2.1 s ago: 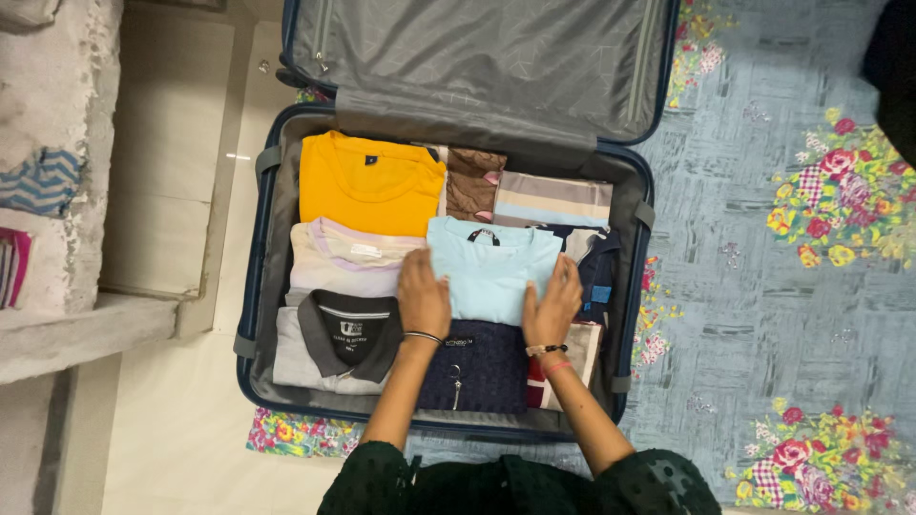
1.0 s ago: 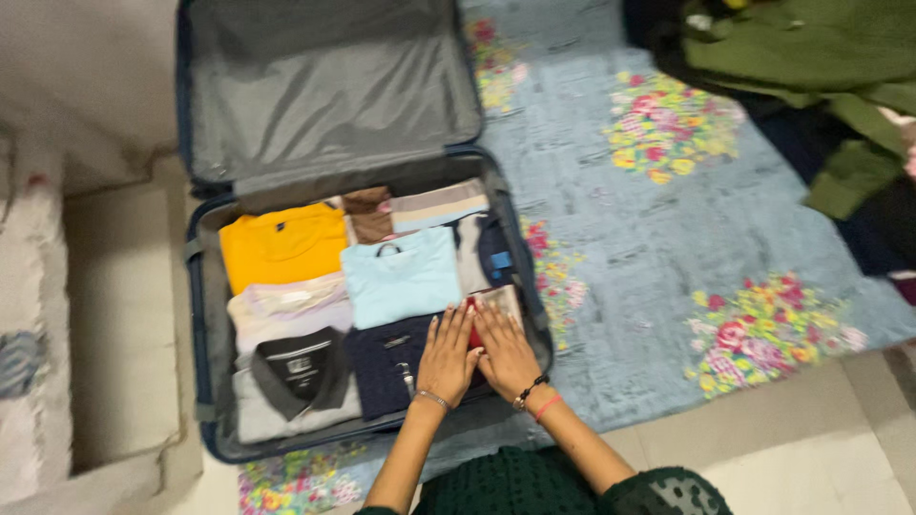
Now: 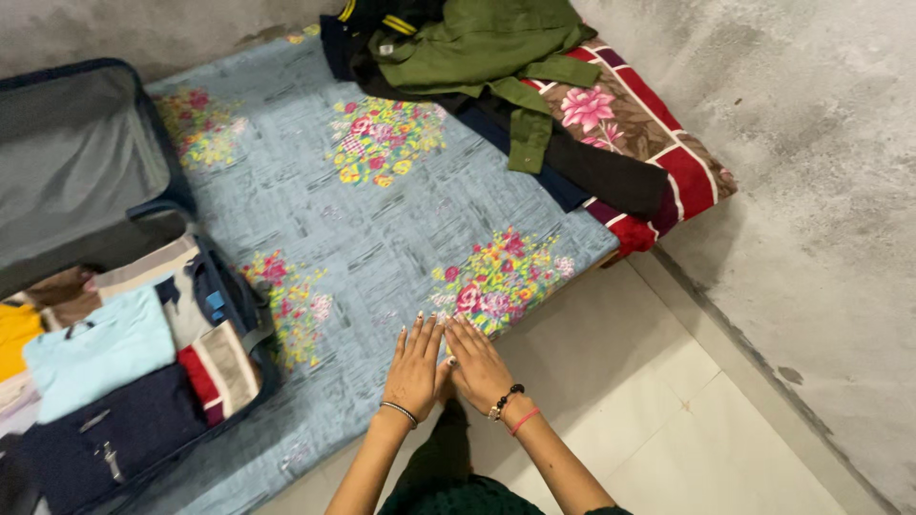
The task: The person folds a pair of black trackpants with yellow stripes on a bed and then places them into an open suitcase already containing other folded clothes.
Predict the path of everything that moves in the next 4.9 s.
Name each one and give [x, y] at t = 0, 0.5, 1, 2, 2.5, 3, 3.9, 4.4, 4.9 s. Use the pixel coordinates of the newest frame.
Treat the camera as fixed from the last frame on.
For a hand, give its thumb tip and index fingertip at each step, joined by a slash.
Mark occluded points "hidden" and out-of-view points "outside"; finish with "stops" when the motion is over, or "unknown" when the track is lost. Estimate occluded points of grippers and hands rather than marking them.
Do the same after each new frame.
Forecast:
black trackpants with yellow stripes: [384, 17] [384, 17] [384, 17] [384, 17] [367, 24] [394, 32] [512, 170] [504, 244] [484, 255]
left hand: [450, 361]/[439, 322] [497, 263]/[488, 230] [514, 209]/[504, 182] [433, 68]/[418, 44] [392, 72]/[352, 31] [383, 57]/[374, 53] [495, 196]/[503, 197] [494, 300]/[455, 297] [430, 308]/[412, 288]
right hand: [455, 366]/[448, 326] [500, 268]/[495, 233] [519, 219]/[511, 189] [435, 79]/[425, 50] [402, 61]/[400, 21] [408, 45]/[407, 34] [548, 173]/[538, 169] [541, 236]/[528, 229] [529, 231]/[527, 216]

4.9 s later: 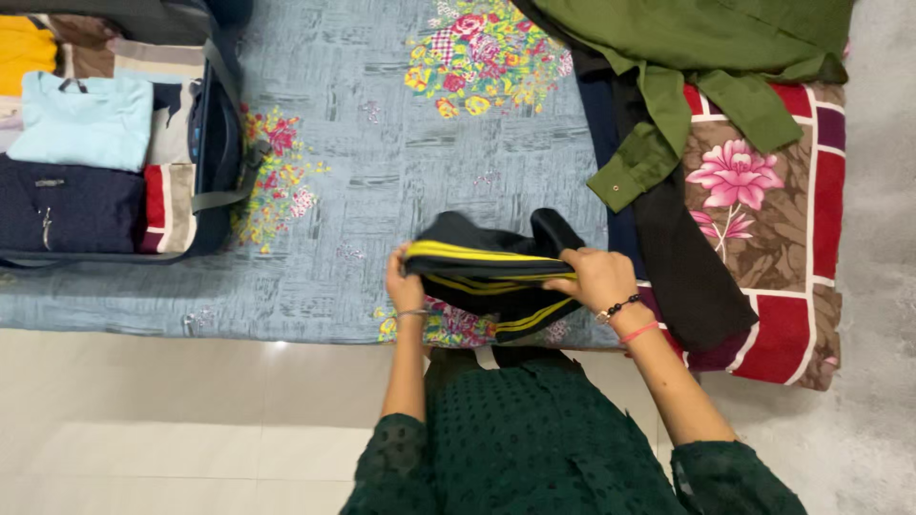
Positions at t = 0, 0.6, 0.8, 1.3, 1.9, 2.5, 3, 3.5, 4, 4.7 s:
black trackpants with yellow stripes: [490, 269] [508, 246] [520, 252] [506, 244] [510, 245] [390, 201] [391, 254] [403, 253] [422, 256] [437, 258]
left hand: [414, 270]/[409, 241] [363, 268]/[362, 251] [342, 290]/[340, 276] [376, 248]/[377, 259] [355, 260]/[358, 261] [254, 212]/[251, 208] [237, 283]/[234, 281] [337, 303]/[336, 304] [499, 305]/[499, 307] [530, 306]/[521, 313]
right hand: [553, 282]/[565, 264] [690, 235]/[686, 228] [643, 284]/[634, 268] [467, 302]/[449, 269] [523, 271]/[518, 256] [458, 261]/[445, 247] [428, 310]/[417, 295] [507, 311]/[499, 288] [625, 277]/[641, 268] [631, 306]/[629, 300]

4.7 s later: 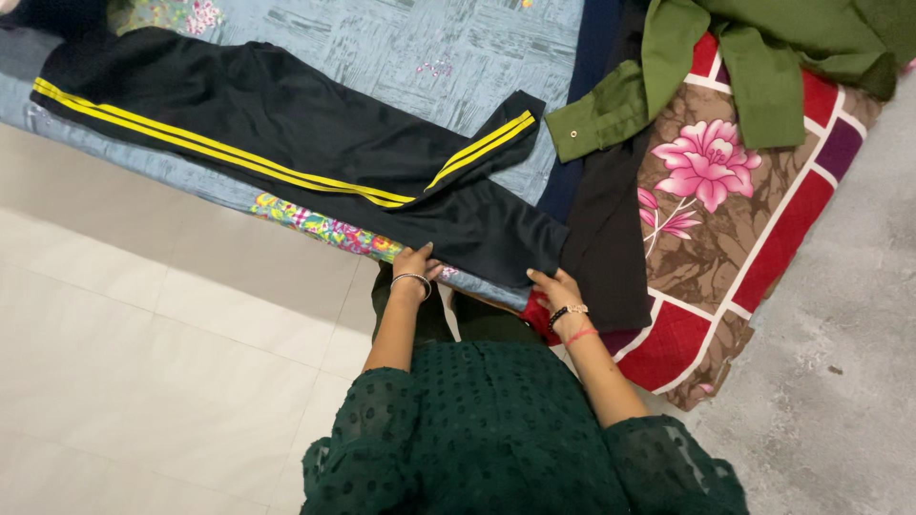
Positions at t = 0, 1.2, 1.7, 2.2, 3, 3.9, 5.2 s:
black trackpants with yellow stripes: [322, 150] [319, 135] [329, 152] [338, 168] [322, 154] [331, 160] [328, 163]
left hand: [429, 241]/[419, 244] [418, 249]/[408, 215] [402, 253]/[397, 217] [500, 329]/[506, 302] [514, 293]/[520, 274] [546, 302]/[550, 287] [422, 250]/[418, 249]
right hand: [528, 276]/[533, 269] [514, 136]/[516, 137] [545, 264]/[538, 256] [541, 300]/[541, 289] [558, 253]/[561, 248] [582, 240]/[600, 214] [535, 295]/[527, 288]

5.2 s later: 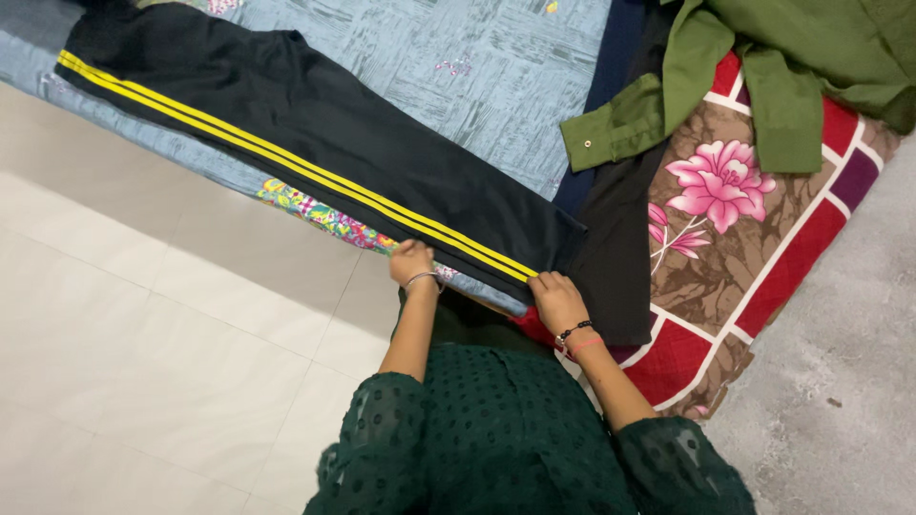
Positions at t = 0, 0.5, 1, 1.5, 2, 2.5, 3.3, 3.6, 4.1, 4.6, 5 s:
black trackpants with yellow stripes: [336, 146] [331, 156] [314, 155] [333, 149] [308, 141] [274, 115] [272, 88] [270, 96] [304, 142] [341, 167] [424, 205]
left hand: [425, 241]/[421, 239] [409, 235]/[409, 238] [332, 200]/[327, 199] [310, 189]/[311, 194] [196, 126]/[197, 142] [75, 60]/[55, 47] [123, 64]/[118, 71] [141, 82]/[112, 40] [197, 160]/[158, 89] [233, 164]/[191, 101] [310, 191]/[334, 164]
right hand: [537, 292]/[529, 283] [535, 304]/[532, 302] [416, 271]/[402, 251] [360, 233]/[354, 219] [245, 188]/[230, 166] [286, 52]/[290, 52] [217, 41]/[213, 22] [161, 66]/[173, 46] [245, 104]/[274, 85] [333, 162]/[355, 132] [476, 242]/[494, 215]

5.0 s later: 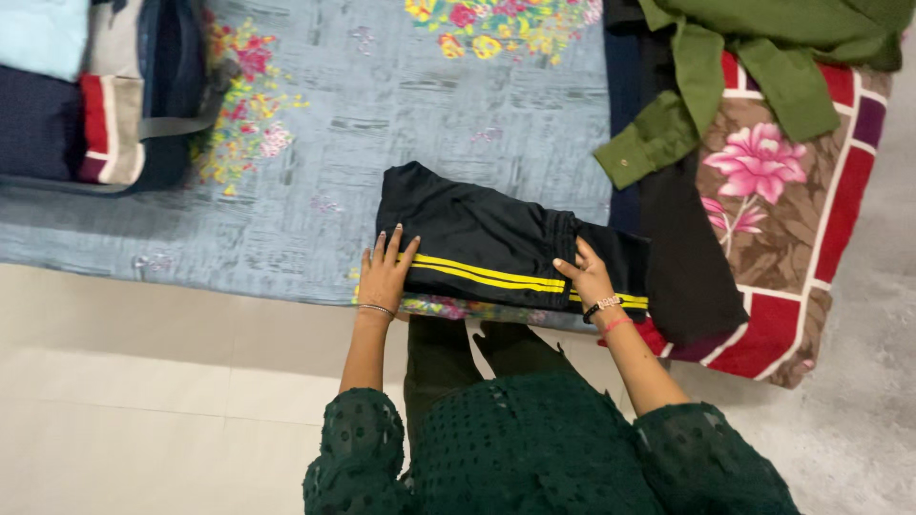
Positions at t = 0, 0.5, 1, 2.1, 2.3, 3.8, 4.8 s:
black trackpants with yellow stripes: [501, 246] [542, 248] [553, 249] [537, 246] [528, 178] [475, 228] [480, 231]
left hand: [397, 266]/[414, 235] [467, 288]/[486, 260] [485, 296]/[494, 262] [442, 214]/[430, 198] [408, 190]/[396, 168] [368, 276]/[357, 273] [441, 305]/[434, 307]
right hand: [555, 263]/[561, 235] [630, 273]/[637, 248] [654, 274]/[687, 245] [654, 267]/[646, 254] [653, 216]/[655, 189] [567, 303]/[536, 273] [566, 310]/[544, 277]

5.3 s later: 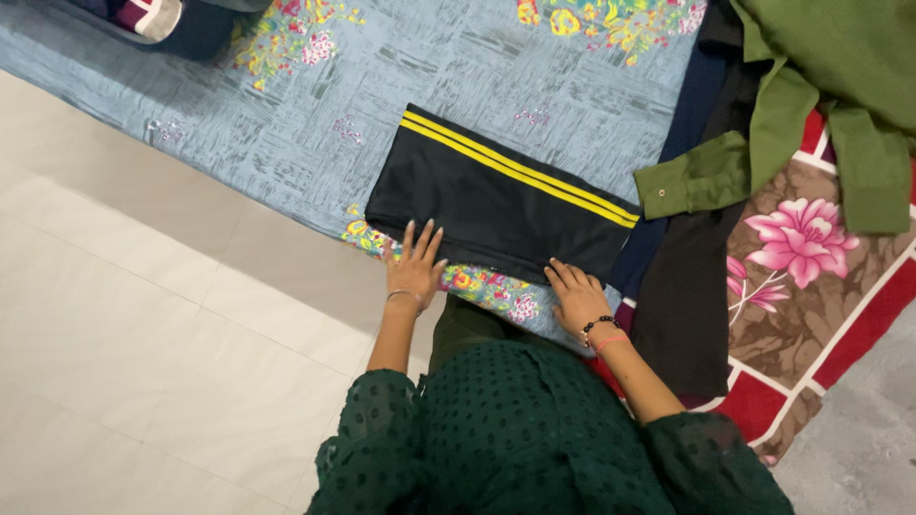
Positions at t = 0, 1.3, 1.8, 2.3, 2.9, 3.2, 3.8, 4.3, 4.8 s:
black trackpants with yellow stripes: [497, 200] [506, 205] [516, 201] [499, 194] [488, 188] [486, 193] [473, 194] [529, 203] [520, 203]
left hand: [444, 259]/[440, 227] [545, 207]/[546, 194] [570, 186]/[558, 176] [572, 195]/[559, 182] [532, 186]/[550, 213] [534, 181]/[553, 193] [541, 215]/[541, 202] [582, 183]/[566, 167] [491, 179]/[499, 200]
right hand: [557, 309]/[548, 269] [607, 251]/[625, 247] [620, 241]/[615, 236] [575, 231]/[612, 186] [540, 209]/[585, 175] [535, 215]/[579, 178] [546, 231]/[554, 224] [576, 228]/[600, 194] [488, 222]/[521, 181]

